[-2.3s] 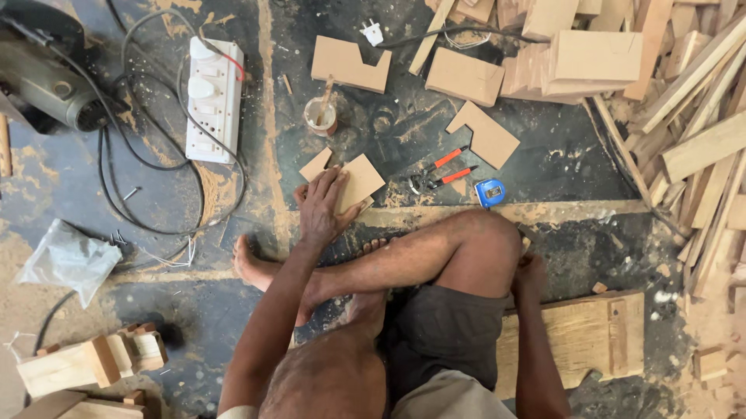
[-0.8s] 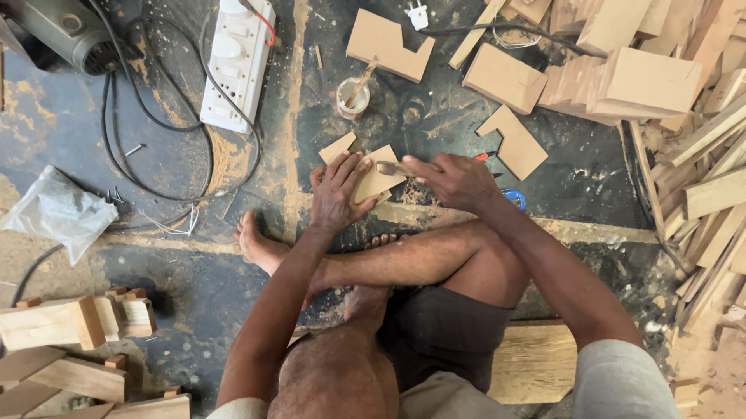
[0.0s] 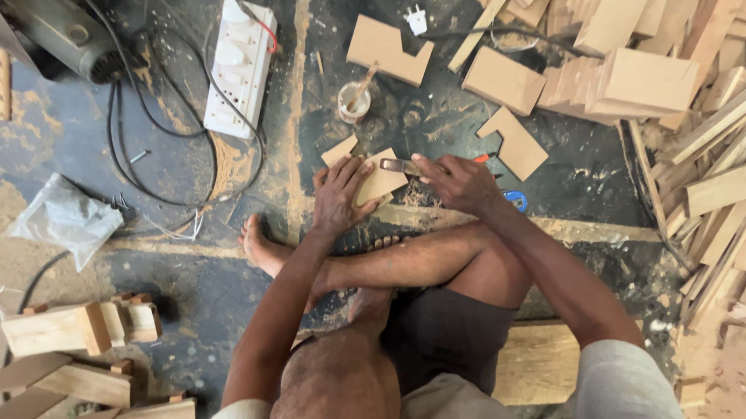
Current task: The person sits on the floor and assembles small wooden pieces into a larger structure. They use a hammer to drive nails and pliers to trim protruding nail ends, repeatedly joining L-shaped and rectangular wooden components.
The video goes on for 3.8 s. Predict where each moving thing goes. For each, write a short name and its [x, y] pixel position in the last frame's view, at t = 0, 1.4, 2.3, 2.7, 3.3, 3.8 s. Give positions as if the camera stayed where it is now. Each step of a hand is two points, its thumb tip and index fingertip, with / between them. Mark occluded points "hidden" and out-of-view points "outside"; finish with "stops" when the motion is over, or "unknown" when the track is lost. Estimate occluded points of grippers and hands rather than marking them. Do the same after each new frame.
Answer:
hammer with wooden handle: [410, 168] [429, 163] [428, 157] [422, 161] [413, 168] [412, 163]
notched wooden piece with nailed panel: [377, 177] [351, 177] [365, 173] [373, 178] stops
left hand: [380, 202]/[370, 161] [345, 204]/[342, 201] [364, 206]/[358, 163] [371, 209]/[365, 171] stops
right hand: [423, 183]/[411, 158] [429, 177]/[425, 146] [430, 175]/[427, 143] [427, 178]/[420, 149] [425, 181]/[416, 155] [423, 181]/[415, 153]

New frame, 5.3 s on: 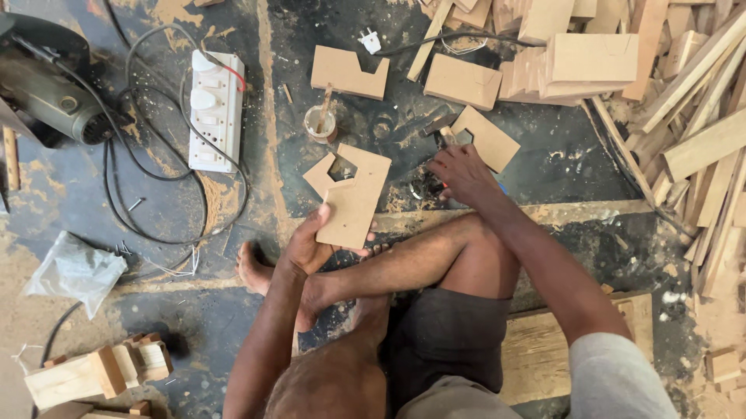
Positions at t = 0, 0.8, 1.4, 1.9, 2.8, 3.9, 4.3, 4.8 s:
hammer with wooden handle: [448, 139] [449, 169] stops
orange-handled pliers: [427, 184] [464, 181] [424, 228] [419, 226] [414, 224] [409, 231] [424, 246] [421, 233]
notched wooden piece with nailed panel: [353, 199] [361, 192] [373, 203] [371, 206] [371, 214] [361, 221] [345, 217] [339, 190]
left hand: [323, 204]/[361, 199] [365, 236]/[359, 183] [366, 233]/[374, 185] [362, 235]/[373, 188] [347, 249]/[371, 198] [338, 252]/[362, 207] [333, 249]/[347, 204] [333, 209]/[337, 193]
right hand: [439, 198]/[429, 167] [450, 167]/[452, 147] [419, 228]/[410, 223] [416, 230]/[407, 218] [409, 241]/[414, 212] [409, 244]/[401, 234] [411, 248]/[411, 243] [418, 230]/[413, 222]

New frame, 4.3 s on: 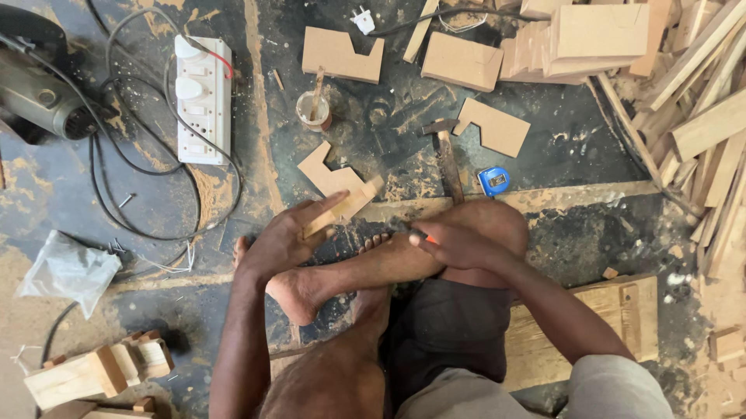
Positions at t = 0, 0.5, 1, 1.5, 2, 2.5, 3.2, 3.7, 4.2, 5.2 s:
orange-handled pliers: [424, 235] [421, 221] [387, 239] [385, 237] [386, 242] [450, 236] [537, 211] [544, 212] stops
notched wooden piece with nailed panel: [343, 207] [336, 180] [336, 193] [346, 201] [344, 200] [323, 195] [299, 221] [345, 196] [384, 164] [382, 146]
thick notched wooden piece: [332, 175] [332, 175] [332, 175] [332, 175] [332, 175] [332, 175] [332, 175] [332, 175] [337, 177] [355, 189]
thin notched wooden panel: [331, 173] [331, 173] [331, 173] [331, 173] [331, 173] [331, 173] [331, 173] [331, 173] [337, 175] [352, 187]
left hand: [332, 240]/[344, 194] [330, 199]/[334, 182] [342, 216]/[328, 231] [355, 211]/[348, 198] [350, 213]/[348, 194] [327, 214]/[326, 201] [300, 231]/[290, 215] [345, 211]/[334, 191] [359, 205]/[332, 190] [349, 201]/[337, 164]
right hand: [411, 237]/[412, 231] [418, 218]/[413, 210] [390, 239]/[372, 242] [381, 235]/[365, 241] [386, 237]/[367, 242] [445, 236]/[435, 229] [533, 203]/[560, 205] [377, 237]/[410, 186] [380, 207]/[409, 162] [358, 226]/[354, 196]

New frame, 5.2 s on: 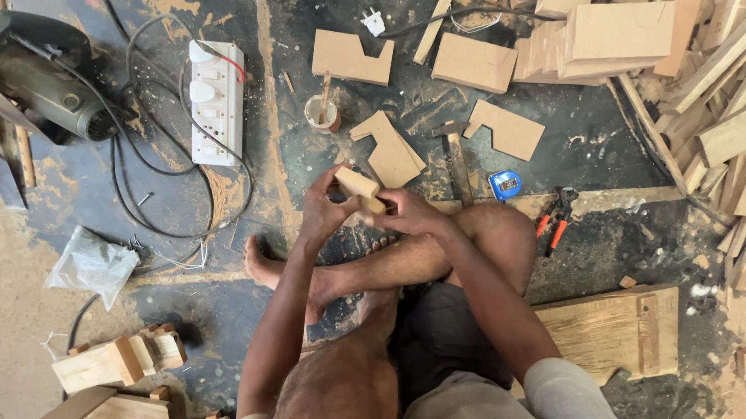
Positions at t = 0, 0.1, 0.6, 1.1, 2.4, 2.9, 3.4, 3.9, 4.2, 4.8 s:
thick notched wooden piece: [362, 191] [364, 197] [368, 200] [382, 207] [343, 185] stops
thin notched wooden panel: [357, 191] [358, 199] [358, 200] [357, 203] [330, 192] [360, 201] [417, 209] [413, 219] [414, 223] [417, 231]
thin notched wooden panel: [507, 129] [507, 129] [507, 129] [507, 129] [502, 127] [525, 117] [399, 210] [407, 226] [407, 232] [410, 240]
left hand: [359, 201]/[348, 164] [360, 201]/[354, 169] [378, 241]/[352, 162] [372, 242]/[357, 170] [300, 195]/[320, 172] [356, 233]/[340, 174] [404, 247]/[379, 175] [402, 280]/[386, 180] [409, 284]/[379, 174] [410, 282]/[388, 178]
right hand: [368, 227]/[365, 195] [368, 236]/[362, 191] [371, 225]/[365, 180] [388, 225]/[372, 187] [471, 149]/[493, 109] [510, 154]/[522, 130] [406, 233]/[385, 197] [417, 240]/[387, 217] [417, 251]/[384, 234] [416, 250]/[384, 236]

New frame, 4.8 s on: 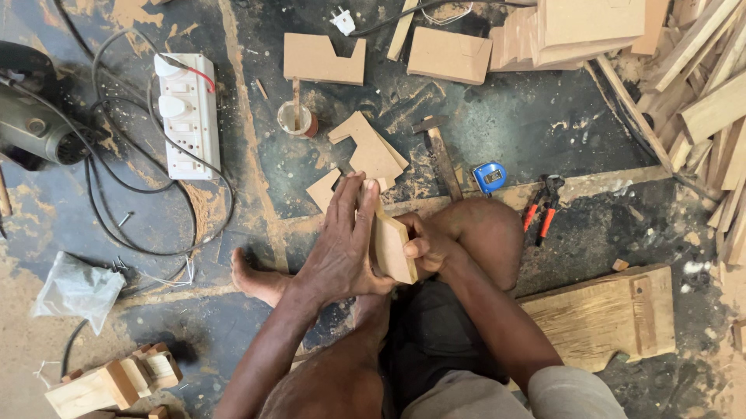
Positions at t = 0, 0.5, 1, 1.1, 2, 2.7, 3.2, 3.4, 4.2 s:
thick notched wooden piece: [325, 191] [325, 191] [351, 212] [351, 211] [363, 212] [350, 206] [357, 211] [354, 208] [332, 205]
thin notched wooden panel: [389, 240] [342, 207] [350, 208] [350, 207] [360, 212] [351, 205] [356, 211] [353, 207] [332, 207]
thin notched wooden panel: [395, 242] [495, 127] [512, 119] [512, 116] [515, 126] stops
left hand: [402, 282]/[370, 180] [363, 225]/[314, 188] [364, 192]/[308, 177] [364, 192]/[313, 178] [373, 236]/[339, 158] [348, 225]/[332, 171] [350, 217]/[348, 196] [352, 236]/[360, 202] [340, 231]/[318, 184]
right hand: [406, 249]/[374, 237] [477, 162]/[508, 138] [495, 150]/[533, 126] [496, 149]/[538, 117] [383, 262]/[371, 207] [377, 224]/[375, 187] [379, 214]/[362, 199] [384, 213]/[372, 203] [374, 192]/[395, 142]

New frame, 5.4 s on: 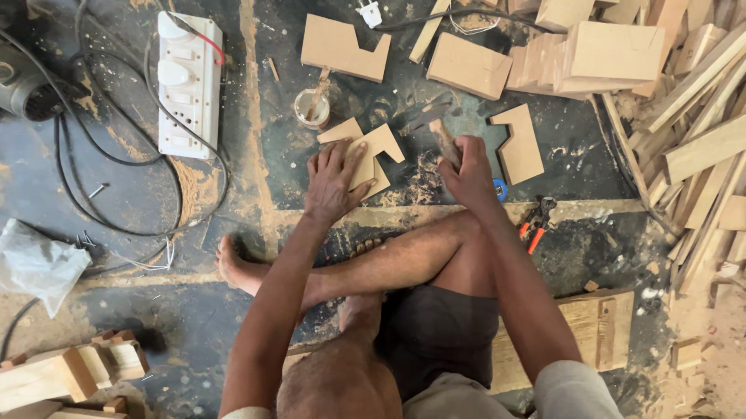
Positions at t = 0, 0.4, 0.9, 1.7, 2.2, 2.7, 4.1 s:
hammer with wooden handle: [445, 140] [421, 150] [409, 145] [407, 149] [408, 148] [403, 142] [424, 132]
right hand: [439, 157]/[454, 138] [435, 167]/[424, 140] [423, 163]/[416, 139] [420, 162]/[413, 138] [419, 161]/[413, 137] [418, 161]/[408, 136] [412, 155]/[426, 127]

